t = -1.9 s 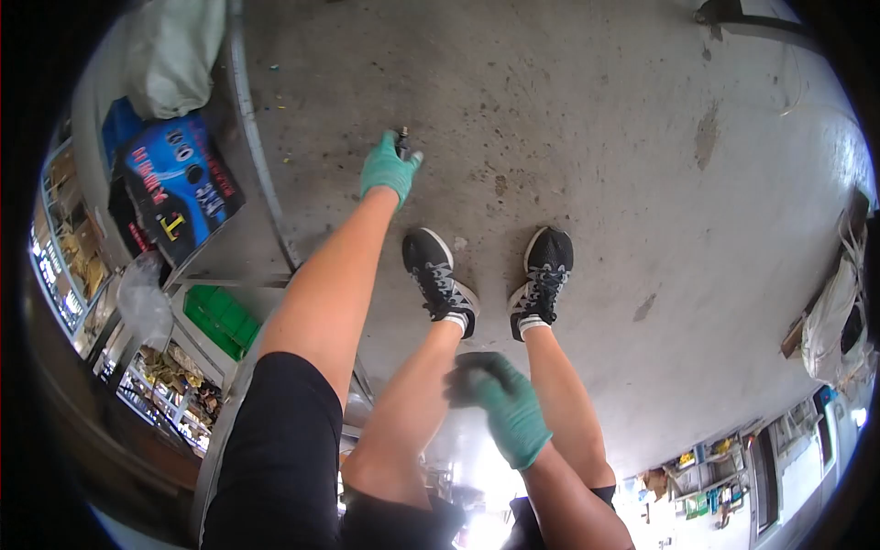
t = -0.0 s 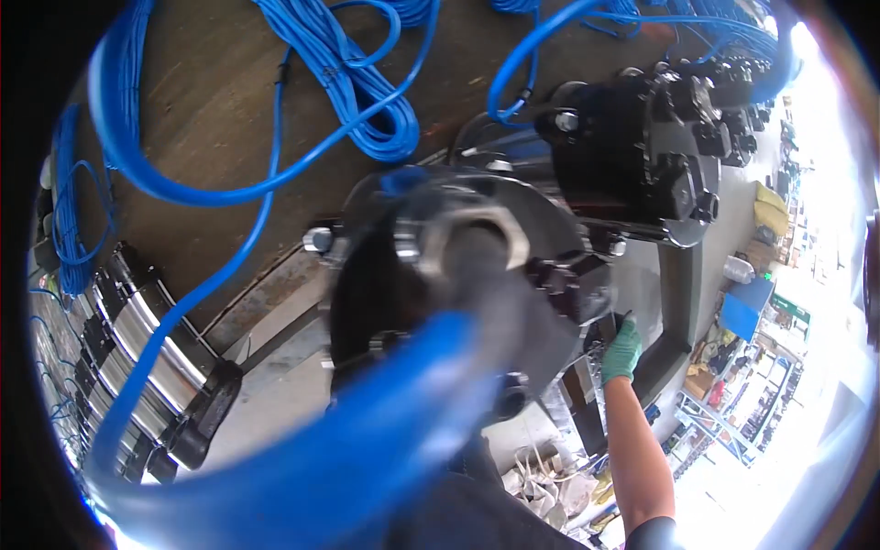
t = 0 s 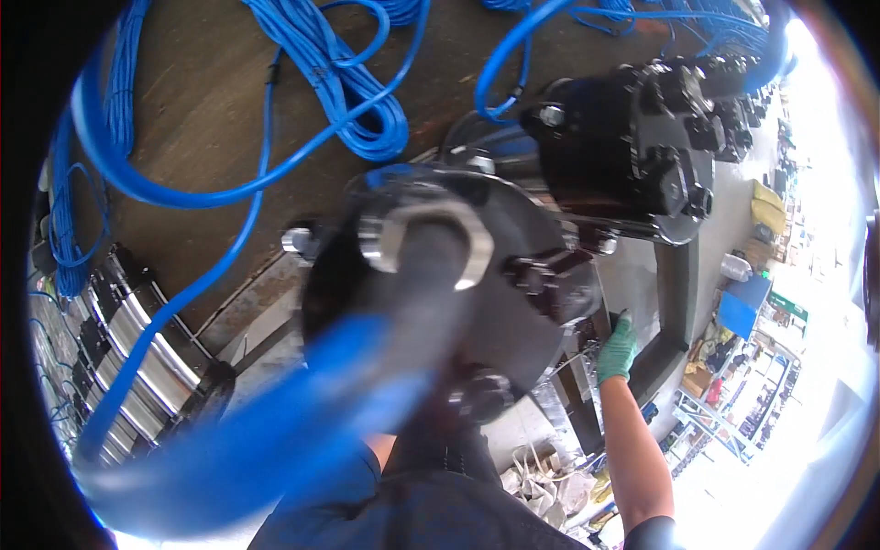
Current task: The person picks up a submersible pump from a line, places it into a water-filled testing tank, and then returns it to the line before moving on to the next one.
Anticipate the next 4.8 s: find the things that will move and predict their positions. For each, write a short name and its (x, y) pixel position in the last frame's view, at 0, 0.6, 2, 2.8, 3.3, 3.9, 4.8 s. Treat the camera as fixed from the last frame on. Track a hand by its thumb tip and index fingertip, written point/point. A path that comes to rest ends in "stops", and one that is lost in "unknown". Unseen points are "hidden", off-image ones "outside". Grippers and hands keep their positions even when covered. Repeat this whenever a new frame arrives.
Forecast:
black and steel submersible pump with blue cable: (440, 296) (440, 296) (440, 296) (440, 296) (440, 296) (440, 296) (556, 497)
left hand: (432, 265)/(428, 249) (441, 262)/(436, 248) (442, 266)/(440, 251) (441, 263)/(440, 249) (440, 269)/(441, 255) (438, 267)/(440, 253) (183, 202)/(385, 173)
right hand: (624, 312)/(604, 317) (620, 316)/(595, 320) (618, 316)/(593, 323) (617, 313)/(592, 319) (618, 314)/(593, 321) (618, 314)/(592, 320) (672, 359)/(666, 336)

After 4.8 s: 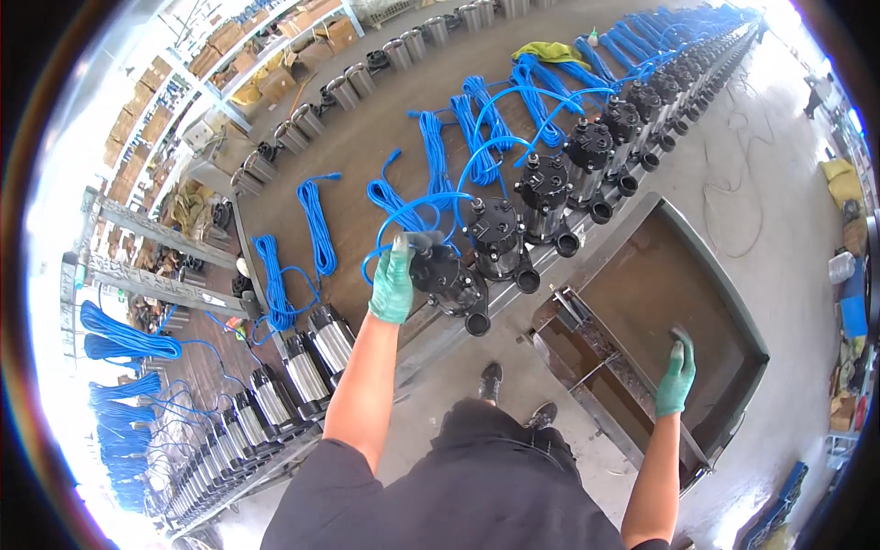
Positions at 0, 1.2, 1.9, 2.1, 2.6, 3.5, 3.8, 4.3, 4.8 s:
black and steel submersible pump with blue cable: (448, 283) (610, 401) (599, 379) (595, 374) (597, 376) stops
metal tube fitting with pointed tip: hidden hidden hidden hidden (659, 462) (645, 441) (639, 438) (635, 435) (634, 433)
left hand: (405, 240)/(429, 246) (569, 332)/(561, 349) (578, 374)/(574, 343) (576, 371)/(572, 337) (582, 375)/(577, 344) stops
right hand: (678, 345)/(673, 332) (652, 434)/(659, 426) (659, 496)/(661, 504) (664, 491)/(663, 495) (660, 479)/(660, 475) (653, 445)/(650, 442) (647, 444)/(641, 440) (650, 436)/(634, 441) (650, 431)/(632, 435)

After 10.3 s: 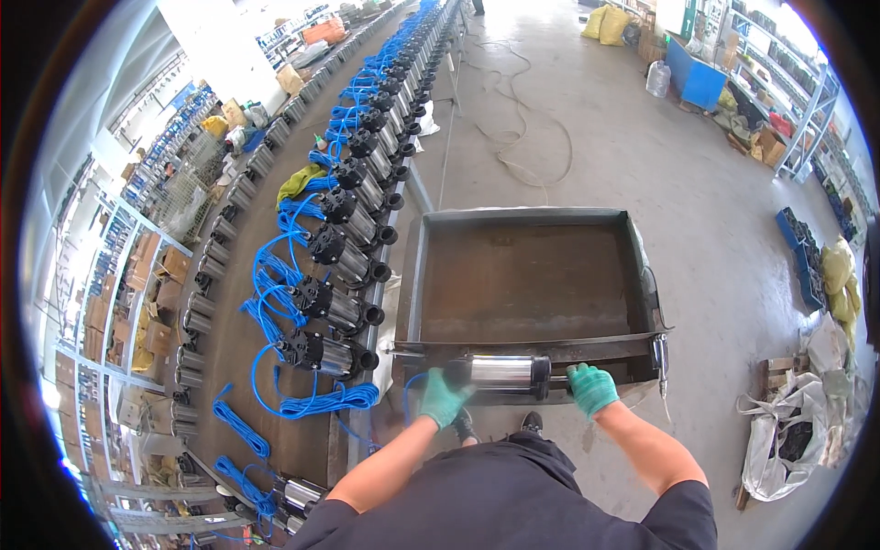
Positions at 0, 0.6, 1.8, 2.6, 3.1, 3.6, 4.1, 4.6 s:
metal air nozzle with hose: (661, 360) (661, 360) (623, 389) (589, 399) (589, 401) (664, 350) (658, 359) (658, 359)
left hand: (471, 388)/(448, 373) (466, 389)/(444, 372) (461, 386)/(438, 372) (465, 389)/(440, 375) (464, 388)/(441, 373) (470, 387)/(446, 374) (412, 388)/(412, 388) (401, 344)/(403, 347)
right hand: (570, 386)/(573, 374) (568, 389)/(566, 374) (607, 361)/(606, 361) (585, 366)/(576, 372) (585, 370)/(578, 373) (661, 344)/(664, 341) (578, 336)/(584, 325) (535, 346)/(540, 343)

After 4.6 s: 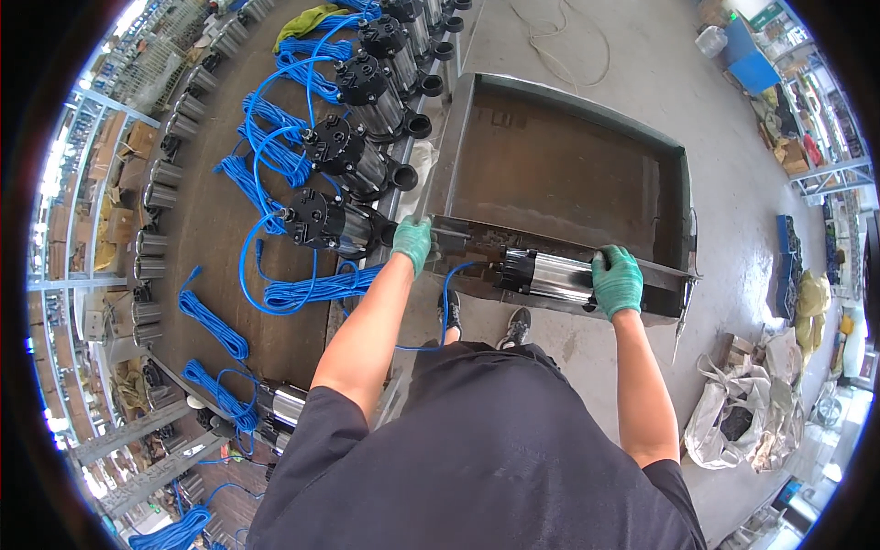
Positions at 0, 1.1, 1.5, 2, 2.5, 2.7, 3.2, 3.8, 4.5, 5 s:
metal tube fitting with T-handle: (443, 231) (475, 261) (474, 260) (475, 260) (473, 259) (474, 260) (474, 259) (468, 259) (465, 256) (476, 258)
left hand: (427, 218)/(428, 221) (456, 252)/(467, 247) (466, 269)/(467, 251) (462, 257)/(472, 250) (459, 262)/(457, 258) (455, 267)/(459, 247) (456, 243)/(449, 257) (449, 263)/(439, 262) (443, 258)/(434, 254) (451, 248)/(451, 252)

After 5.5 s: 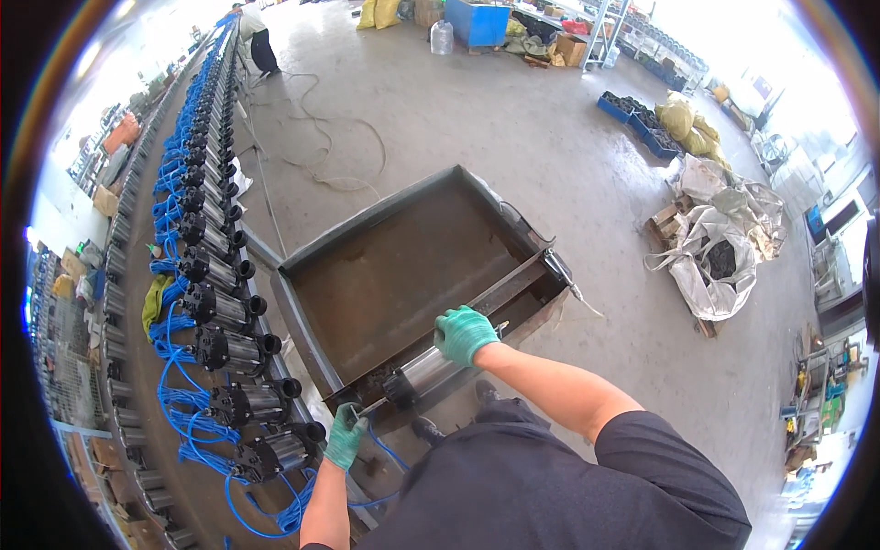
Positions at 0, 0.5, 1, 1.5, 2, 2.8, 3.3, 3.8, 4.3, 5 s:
metal air nozzle with hose: (561, 269) (556, 265) (491, 306) (349, 450) (354, 444) (355, 442) (336, 435) (590, 294) (566, 274) (535, 276)
left hand: (365, 420)/(359, 408) (337, 437)/(326, 425) (376, 419)/(355, 398) (314, 435)/(326, 437) (334, 415)/(345, 421) (343, 411)/(352, 419) (306, 413)/(321, 415) (438, 355)/(447, 349) (361, 456)/(356, 452) (376, 462)/(381, 470)
right hand: (439, 333)/(444, 330) (549, 276)/(557, 275) (495, 342)/(491, 338) (424, 390)/(412, 374) (442, 343)/(439, 336) (439, 343)/(438, 330) (434, 380)/(417, 359) (620, 318)/(608, 303) (584, 292)/(586, 284) (463, 338)/(459, 333)

